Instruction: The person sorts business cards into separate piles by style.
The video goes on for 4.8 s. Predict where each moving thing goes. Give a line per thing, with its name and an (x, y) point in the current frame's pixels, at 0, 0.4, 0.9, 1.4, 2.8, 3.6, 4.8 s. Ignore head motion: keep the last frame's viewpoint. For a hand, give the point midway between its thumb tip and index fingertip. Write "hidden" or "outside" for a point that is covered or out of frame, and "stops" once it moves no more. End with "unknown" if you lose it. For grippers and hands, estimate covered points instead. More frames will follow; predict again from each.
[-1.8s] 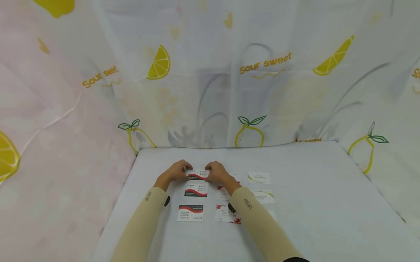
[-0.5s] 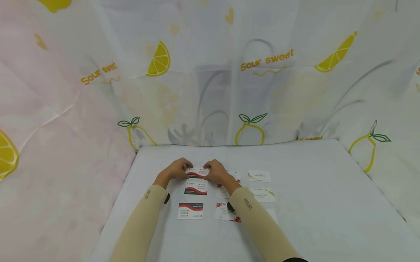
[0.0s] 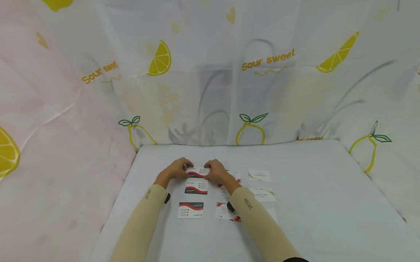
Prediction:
left hand: (187, 172) (187, 172) (187, 172) (187, 172) (187, 170) (187, 178) (188, 187)
right hand: (200, 172) (200, 173) (200, 172) (200, 172) (201, 172) (200, 176) (197, 188)

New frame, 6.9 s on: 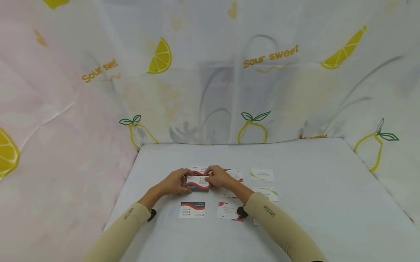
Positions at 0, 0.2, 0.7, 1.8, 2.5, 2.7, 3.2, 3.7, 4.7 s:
red and black wave business card: (198, 183) (197, 181) (197, 175) (199, 169) stops
left hand: (189, 185) (188, 182) (187, 176) (190, 170) stops

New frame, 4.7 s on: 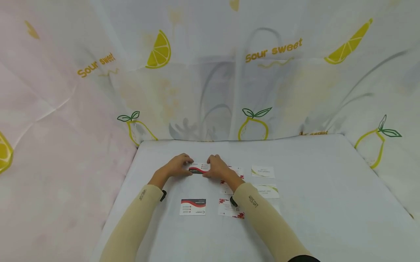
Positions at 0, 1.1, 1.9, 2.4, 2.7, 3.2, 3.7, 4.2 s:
left hand: (189, 169) (189, 169) (189, 168) (185, 173) (185, 182) (185, 196) (184, 205) (184, 208)
right hand: (201, 170) (201, 170) (202, 170) (200, 170) (196, 181) (192, 193) (192, 202) (193, 209)

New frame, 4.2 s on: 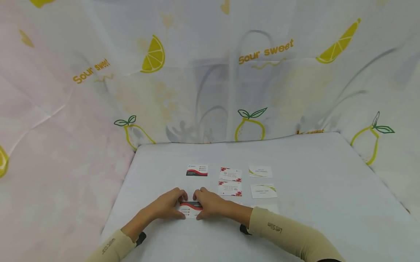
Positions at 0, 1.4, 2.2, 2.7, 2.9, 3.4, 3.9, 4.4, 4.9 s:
business card with dark top and red wave: (190, 210) (191, 203) (191, 194) (193, 185) (194, 179) (196, 170) stops
left hand: (182, 210) (182, 205) (181, 196) (184, 187) (185, 181) (187, 171) stops
right hand: (191, 211) (192, 200) (192, 196) (194, 186) (196, 180) (198, 172) stops

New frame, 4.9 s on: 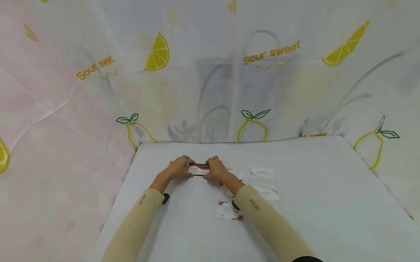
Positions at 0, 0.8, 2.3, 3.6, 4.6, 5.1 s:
left hand: (190, 170) (189, 170) (188, 169) (202, 174) (222, 175) (222, 173)
right hand: (200, 170) (200, 171) (200, 171) (234, 174) stops

